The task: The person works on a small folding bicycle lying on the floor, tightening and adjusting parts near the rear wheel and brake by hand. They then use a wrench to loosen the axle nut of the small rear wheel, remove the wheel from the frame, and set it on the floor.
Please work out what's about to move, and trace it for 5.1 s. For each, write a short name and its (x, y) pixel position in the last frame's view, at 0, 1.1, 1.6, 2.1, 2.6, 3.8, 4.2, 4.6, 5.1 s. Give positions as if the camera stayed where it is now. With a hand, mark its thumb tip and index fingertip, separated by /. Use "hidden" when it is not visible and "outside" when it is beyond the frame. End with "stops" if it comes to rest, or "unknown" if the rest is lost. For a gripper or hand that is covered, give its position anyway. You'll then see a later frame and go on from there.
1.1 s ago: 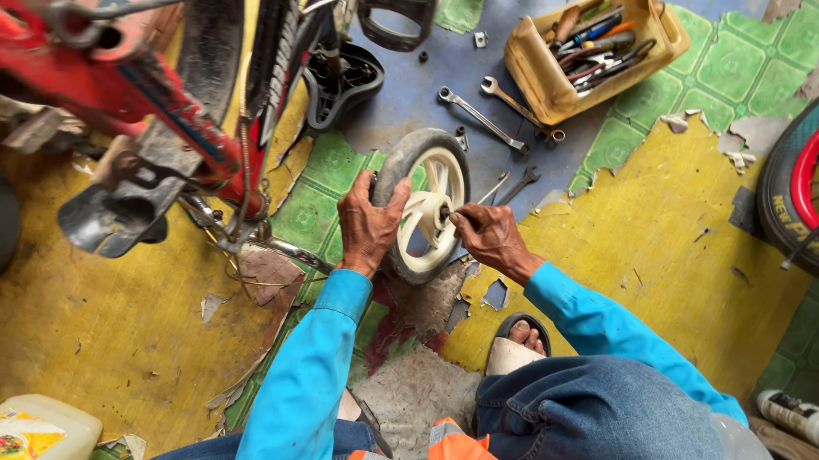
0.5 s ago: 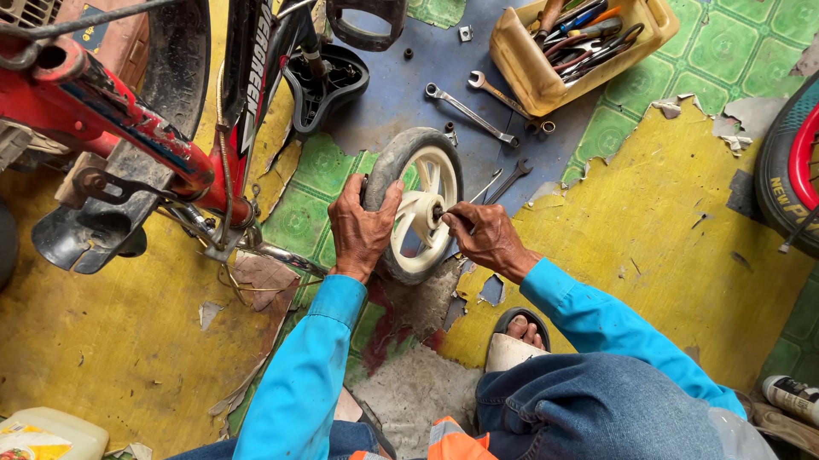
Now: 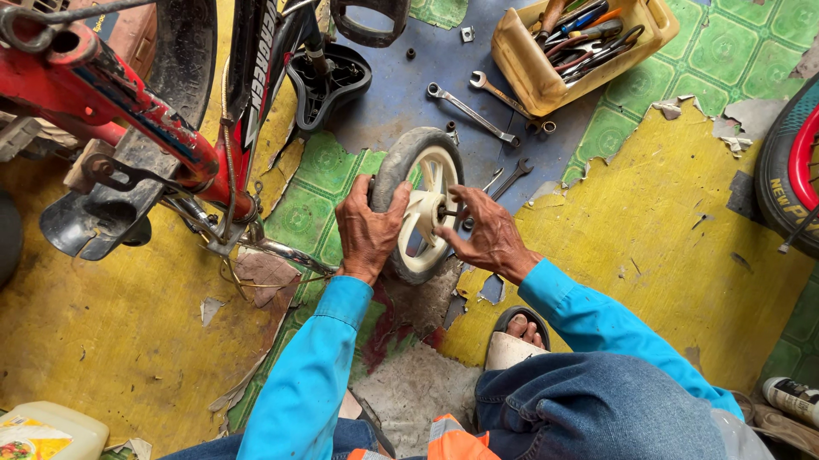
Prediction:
small white-spoked wheel with grey tire: (420, 204) (429, 208) (443, 208) (442, 205) (441, 205) (502, 227) (502, 226) (502, 226) (477, 229)
left hand: (407, 184)/(384, 188) (425, 192)/(396, 191) (454, 195)/(420, 190) (449, 193)/(423, 189) (439, 194)/(420, 190) (443, 237)/(439, 225) (462, 247)/(460, 237) (431, 239)/(439, 225) (431, 239)/(427, 233)
right hand: (442, 226)/(451, 196) (457, 228)/(462, 212) (471, 219)/(470, 216) (473, 214)/(472, 224) (475, 207)/(474, 232) (523, 223)/(515, 226) (523, 222)/(516, 226) (522, 224)/(515, 228) (505, 225)/(496, 235)

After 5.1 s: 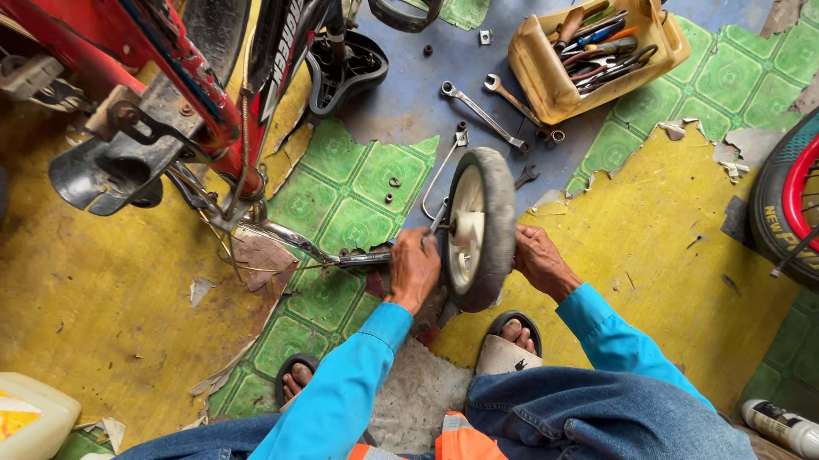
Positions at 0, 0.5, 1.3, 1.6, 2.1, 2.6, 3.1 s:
small white-spoked wheel with grey tire: (479, 230) (418, 208) (423, 209) (426, 206) (430, 204) (441, 214) (442, 207)
dark steel wrench: (523, 179) (523, 179) (519, 209) (529, 216) (476, 228) (489, 238) (480, 238)
small silver wrench: (461, 252) (489, 237) (489, 237) (489, 237) hidden hidden hidden
left hand: (432, 236)/(428, 230) (410, 195)/(413, 186) (369, 202)/(384, 197) (370, 198)/(386, 193) (400, 215)/(403, 195) (394, 228)/(404, 212) (410, 229)/(409, 206)
right hand: (507, 228)/(497, 238) (450, 215)/(444, 239) (521, 203)/(520, 215) (526, 220)/(514, 216) (481, 240)/(475, 237) (489, 247)/(488, 240) (480, 250)/(473, 251)

